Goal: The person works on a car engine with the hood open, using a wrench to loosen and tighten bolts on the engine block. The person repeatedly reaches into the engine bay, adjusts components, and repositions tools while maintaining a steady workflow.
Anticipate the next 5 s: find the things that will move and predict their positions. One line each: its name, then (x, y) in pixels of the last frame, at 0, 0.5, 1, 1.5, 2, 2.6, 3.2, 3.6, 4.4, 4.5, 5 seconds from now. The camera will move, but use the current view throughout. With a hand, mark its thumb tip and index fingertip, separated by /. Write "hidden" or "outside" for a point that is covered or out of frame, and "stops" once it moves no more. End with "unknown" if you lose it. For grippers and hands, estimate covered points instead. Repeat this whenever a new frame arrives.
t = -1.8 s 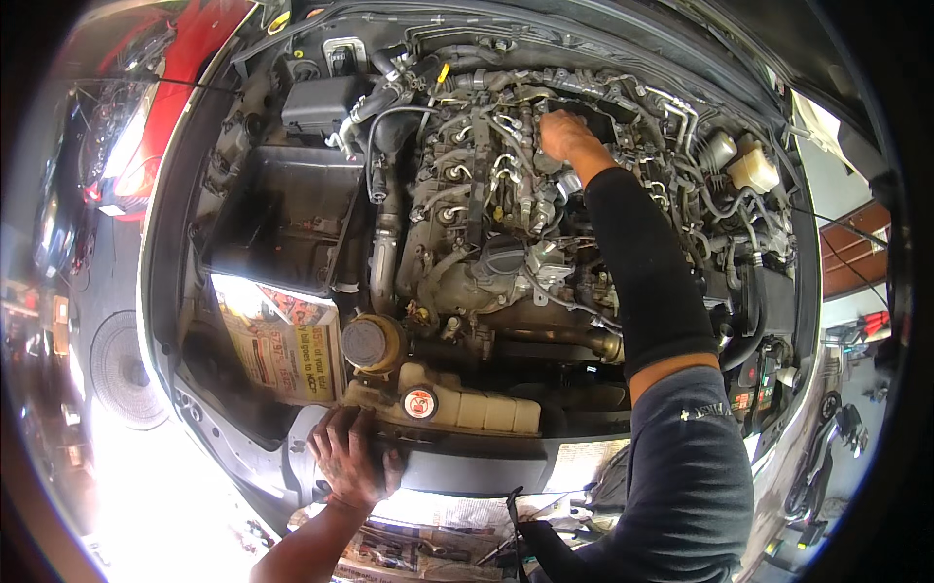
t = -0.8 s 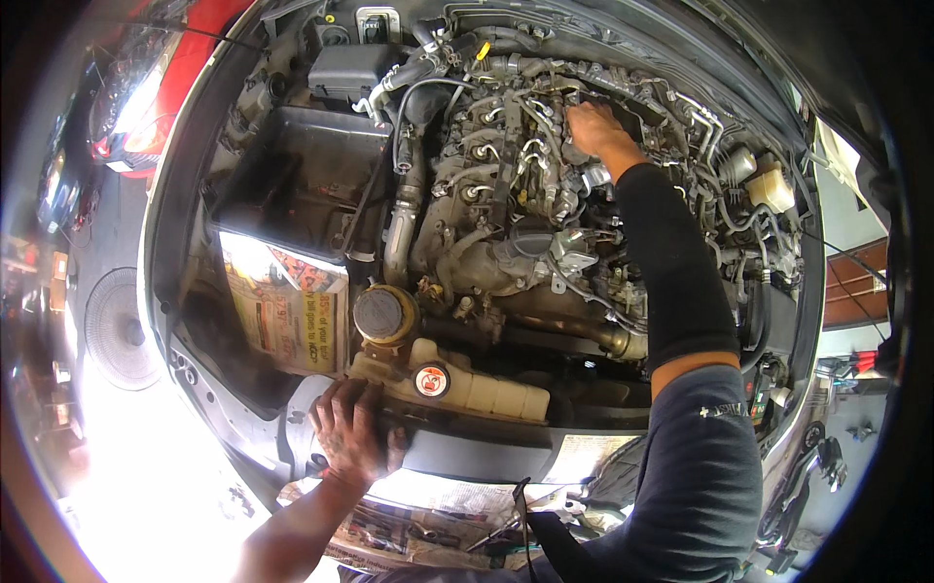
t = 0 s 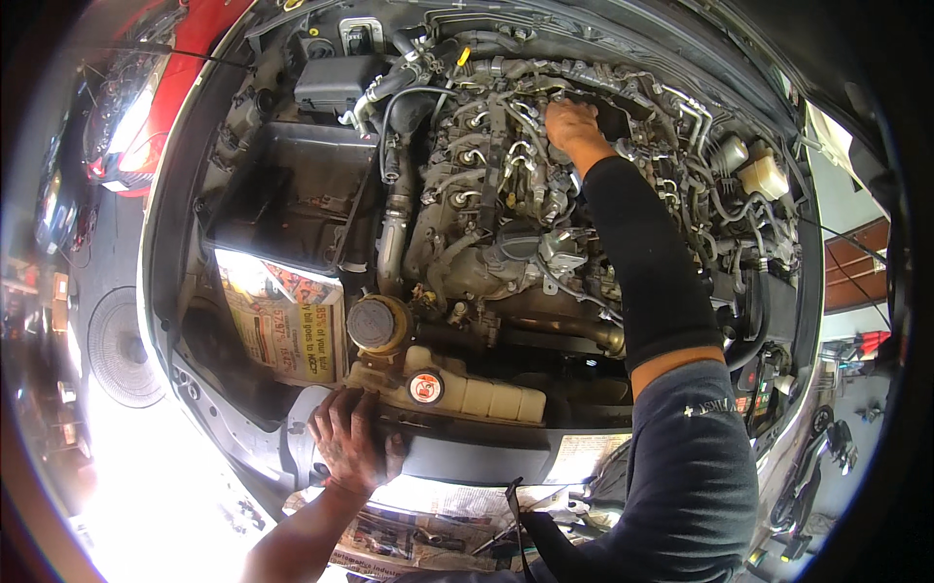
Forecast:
right hand: (559, 128)/(555, 117) (556, 128)/(555, 118) (562, 128)/(565, 111) (563, 128)/(574, 114) (571, 121)/(576, 111) (572, 122)/(574, 113) (570, 128)/(569, 113) (573, 117)/(574, 107) (565, 130)/(569, 101) (569, 131)/(574, 103) (563, 128)/(568, 111)

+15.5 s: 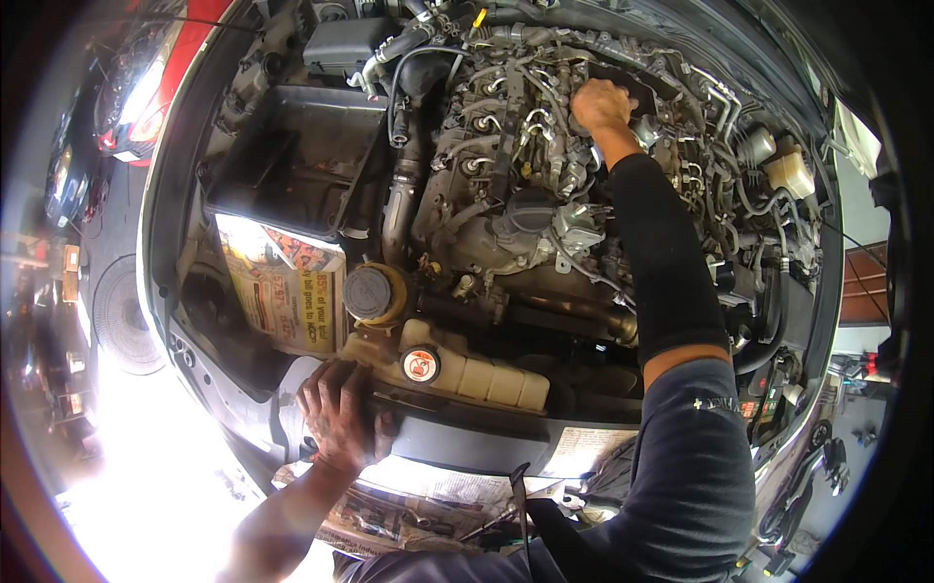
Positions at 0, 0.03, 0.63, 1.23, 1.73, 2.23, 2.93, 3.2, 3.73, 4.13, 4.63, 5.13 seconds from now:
small metal bolt: hidden hidden hidden (753, 267) (701, 474) hidden hidden hidden hidden hidden hidden hidden
small dark metal clamp: hidden hidden hidden hidden hidden hidden (594, 83) (618, 91) (720, 496) (694, 495) hidden hidden
left hand: (391, 411)/(363, 365) (391, 410)/(363, 365) (390, 405)/(362, 361) (381, 390)/(354, 353) (377, 363)/(343, 328) (393, 396)/(365, 356) (393, 406)/(366, 360) (394, 405)/(367, 359) (396, 383)/(371, 351) (395, 369)/(369, 347) (297, 324)/(311, 300) outside/(268, 575)
right hand: (586, 96)/(591, 94) (586, 95)/(591, 94) (581, 84)/(593, 86) (744, 269)/(748, 258) (703, 472)/(714, 470) (637, 141)/(650, 107) (585, 105)/(590, 76) (602, 103)/(613, 82) (713, 486)/(720, 484) (679, 489)/(699, 486) (575, 529)/(607, 521) (496, 551)/(512, 543)

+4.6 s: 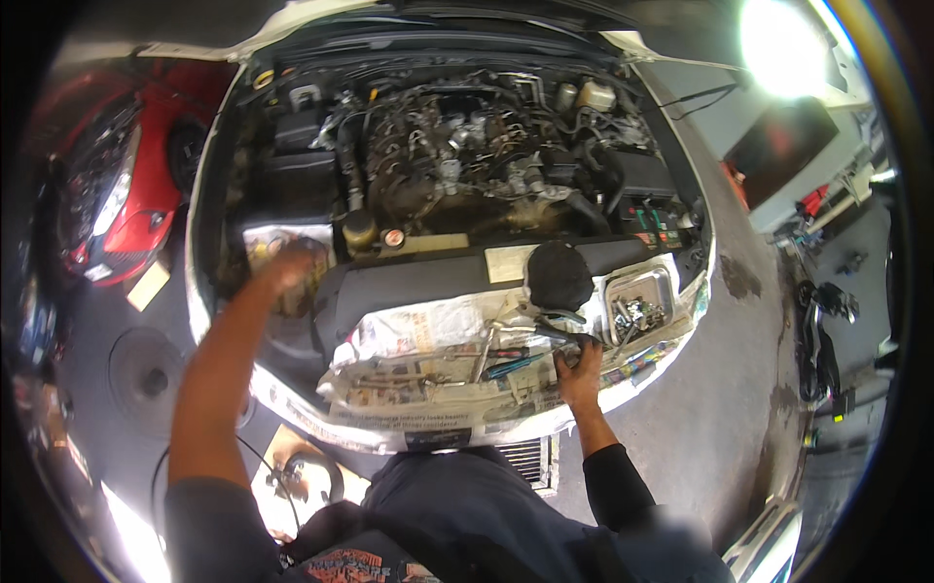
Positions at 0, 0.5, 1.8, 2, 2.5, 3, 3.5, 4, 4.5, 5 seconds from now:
left hand: (321, 258)/(323, 253) (317, 521)/(329, 514) (375, 558)/(391, 535) (375, 553)/(391, 530) outside/(391, 578) (371, 511)/(369, 504) (383, 363)/(374, 356) (412, 292)/(401, 286) (412, 299)/(404, 291) (412, 289)/(405, 285)
right hand: (560, 355)/(577, 333) (502, 372)/(508, 354) outside/(696, 580) outside/(695, 582) (731, 540)/(706, 541) outside/(402, 579) (456, 331)/(455, 323) (454, 224)/(457, 218) (407, 237)/(407, 233) (409, 244)/(410, 238)

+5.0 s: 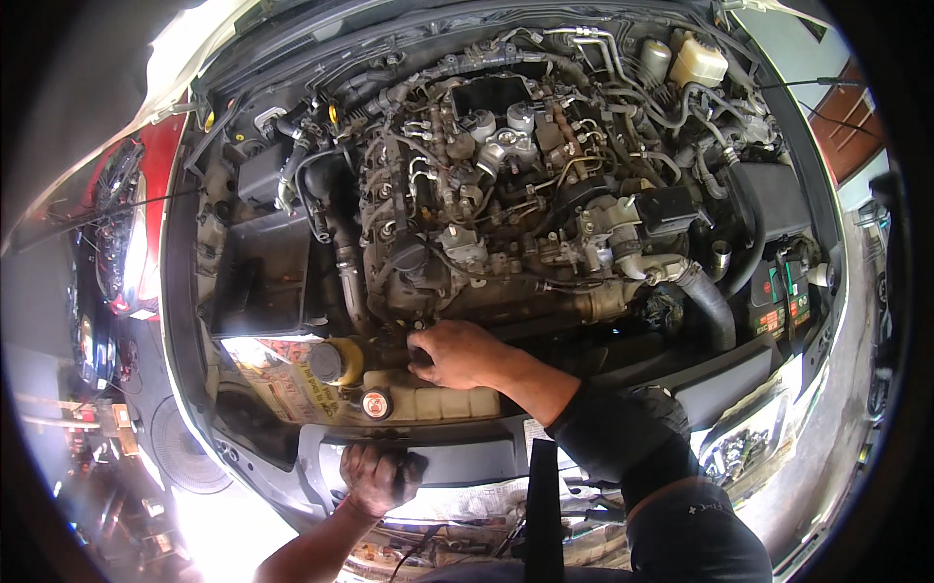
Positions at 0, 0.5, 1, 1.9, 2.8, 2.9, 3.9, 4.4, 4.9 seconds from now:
left hand: (414, 460)/(401, 461) (408, 181)/(402, 175) (420, 162)/(410, 157) (412, 162)/(403, 155) (413, 157)/(396, 152) (412, 158)/(396, 155) (406, 149)/(387, 139) (420, 163)/(404, 154) (428, 172)/(409, 155)
right hand: (415, 373)/(421, 353) (419, 372)/(427, 354) (416, 377)/(421, 359) (419, 384)/(422, 364) (420, 378)/(426, 370) stops

